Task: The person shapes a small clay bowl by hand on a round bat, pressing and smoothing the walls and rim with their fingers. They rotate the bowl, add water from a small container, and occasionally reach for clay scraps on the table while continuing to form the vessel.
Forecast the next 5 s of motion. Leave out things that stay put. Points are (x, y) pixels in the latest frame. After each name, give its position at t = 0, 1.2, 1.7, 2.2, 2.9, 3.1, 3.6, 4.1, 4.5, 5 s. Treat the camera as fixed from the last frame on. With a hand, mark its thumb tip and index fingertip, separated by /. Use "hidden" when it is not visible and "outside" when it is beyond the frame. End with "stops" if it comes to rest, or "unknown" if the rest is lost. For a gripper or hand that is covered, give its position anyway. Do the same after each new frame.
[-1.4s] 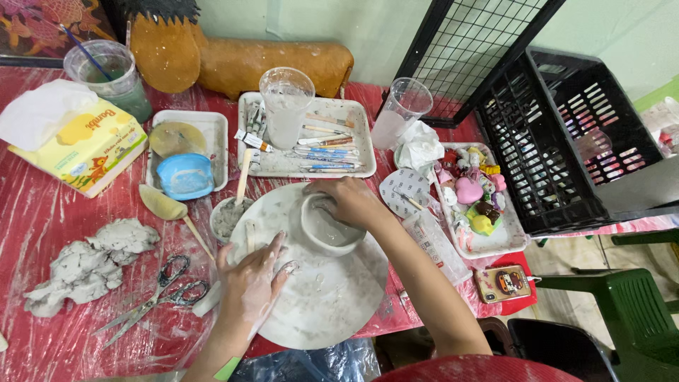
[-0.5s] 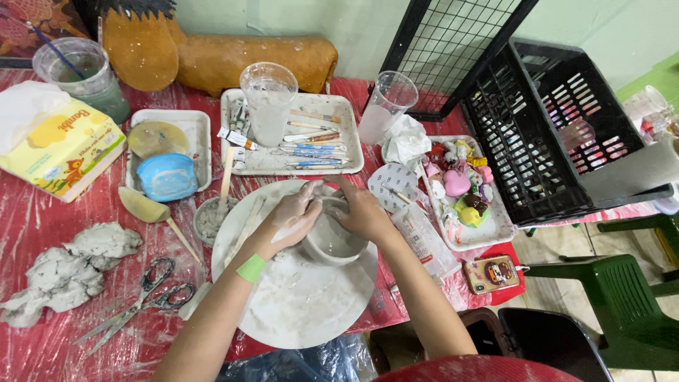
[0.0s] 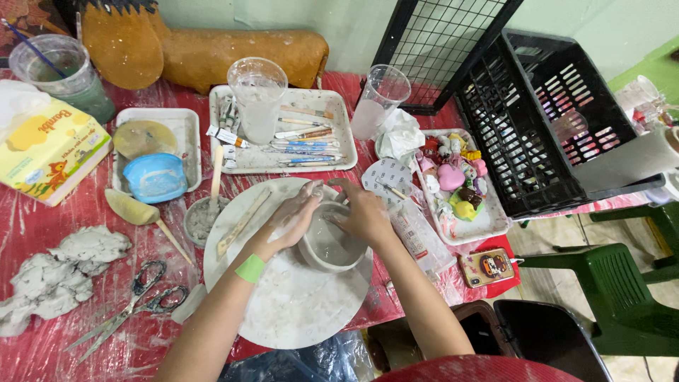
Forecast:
left hand: (316, 197)/(310, 181) (312, 199)/(308, 187) (310, 197)/(307, 185) (309, 196)/(308, 186) (311, 196)/(307, 185) (310, 198)/(311, 187) (312, 198)/(311, 183) (311, 200)/(313, 187) (309, 197)/(311, 186) (298, 189)/(301, 175)
right hand: (330, 219)/(333, 183) (346, 217)/(337, 179) (337, 220)/(340, 173) (338, 226)/(344, 181) (343, 217)/(334, 177) (349, 222)/(341, 183) (351, 228)/(358, 190) (346, 228)/(357, 185) (348, 217)/(330, 176) (339, 220)/(337, 177)

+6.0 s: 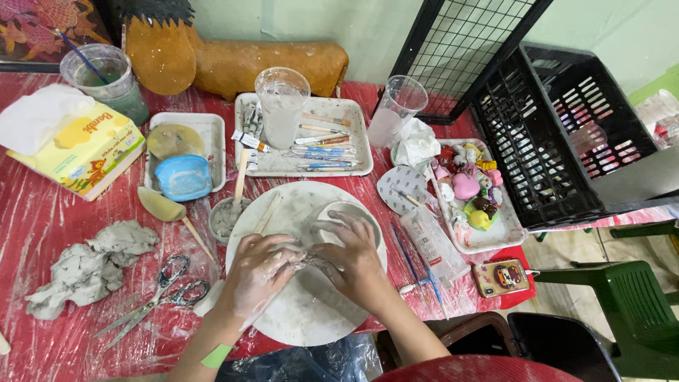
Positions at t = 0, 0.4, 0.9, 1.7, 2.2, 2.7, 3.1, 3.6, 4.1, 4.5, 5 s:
left hand: (296, 268)/(300, 254) (301, 257)/(302, 243) (281, 263)/(287, 235) (333, 199)/(331, 189) (327, 201)/(321, 186) stops
right hand: (321, 267)/(314, 250) (349, 238)/(349, 228) (366, 221)/(365, 206) (349, 221)/(355, 184) (354, 221)/(349, 187) (356, 222)/(353, 190) (358, 228)/(355, 190) (360, 223)/(353, 184) (358, 219)/(356, 181) (356, 218)/(358, 179) (358, 223)/(360, 178)

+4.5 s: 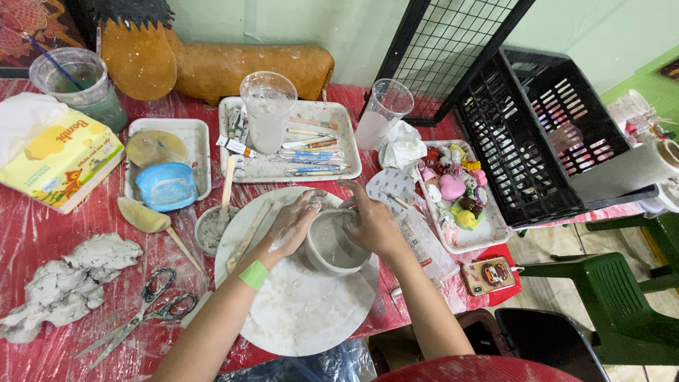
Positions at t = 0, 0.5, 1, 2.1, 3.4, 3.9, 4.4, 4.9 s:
left hand: (316, 208)/(311, 192) (315, 206)/(312, 191) (316, 205)/(315, 189) (313, 208)/(318, 195) (316, 208)/(322, 193) (286, 238)/(284, 210) (268, 272)/(268, 246) (265, 267)/(274, 247)
right hand: (345, 221)/(346, 182) (347, 226)/(349, 181) (345, 227)/(348, 181) (349, 227)/(356, 192) (344, 227)/(357, 192) (343, 223)/(353, 188) (293, 267)/(286, 254) (299, 268)/(294, 251)

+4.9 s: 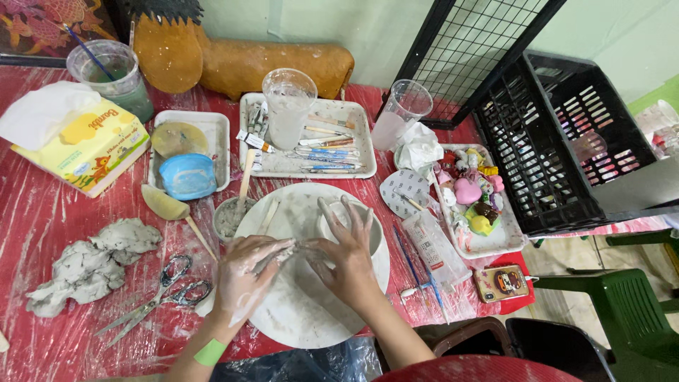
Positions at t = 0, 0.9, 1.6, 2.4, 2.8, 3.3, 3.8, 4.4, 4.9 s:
small piece of clay: (296, 246) (312, 244) (320, 251) (294, 236) hidden hidden hidden hidden hidden
left hand: (277, 261)/(286, 242) (296, 250)/(296, 232) (305, 263)/(307, 246) (291, 241)/(288, 223) (320, 208)/(320, 189) (321, 190)/(333, 186) (318, 192)/(330, 184) stops
right hand: (310, 264)/(306, 247) (321, 262)/(322, 235) (325, 260)/(324, 247) (356, 223)/(357, 209) (351, 226)/(354, 211) (358, 226)/(351, 199) (347, 222)/(348, 199) (348, 223)/(349, 202) (358, 225)/(351, 201)

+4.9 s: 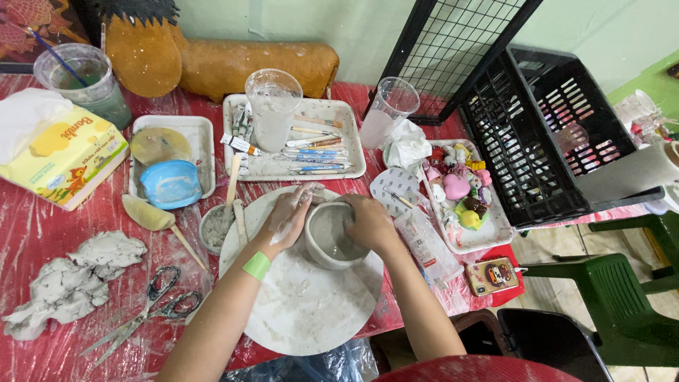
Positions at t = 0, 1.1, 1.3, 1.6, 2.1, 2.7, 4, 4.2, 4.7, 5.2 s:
right hand: (349, 225)/(341, 201) (346, 220)/(345, 186) (336, 217)/(347, 183) (346, 223)/(346, 191) (349, 223)/(343, 190) (344, 214)/(335, 182) (335, 215)/(329, 182) (346, 215)/(338, 184) (348, 218)/(343, 191) (344, 225)/(354, 185)

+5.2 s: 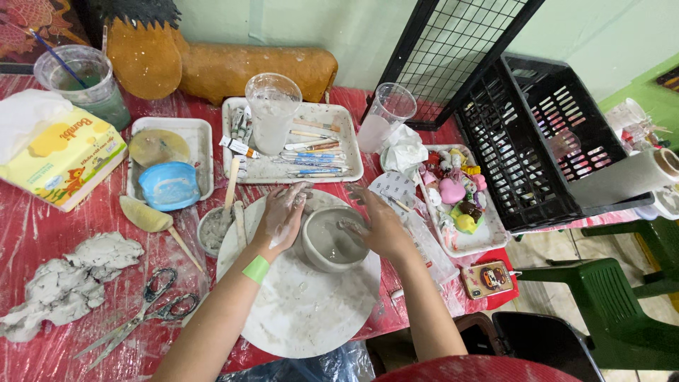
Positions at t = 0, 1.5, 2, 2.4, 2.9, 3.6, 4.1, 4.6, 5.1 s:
large lump of gray clay: (68, 285) (132, 252) (107, 270) (93, 273) (69, 286) stops
left hand: (301, 197)/(306, 183) (144, 270)/(97, 242) (92, 288)/(70, 268) (70, 292)/(51, 284) (205, 266)/(195, 231) (282, 238)/(281, 201) (291, 216)/(294, 192) (296, 224)/(304, 200) (281, 226)/(297, 200)
right hand: (342, 228)/(352, 188) (166, 231)/(156, 205) (114, 291)/(86, 236) (79, 284)/(69, 251) (291, 250)/(283, 222) (325, 269)/(324, 223) (329, 215)/(328, 183) (347, 243)/(351, 199) (330, 225)/(326, 188)

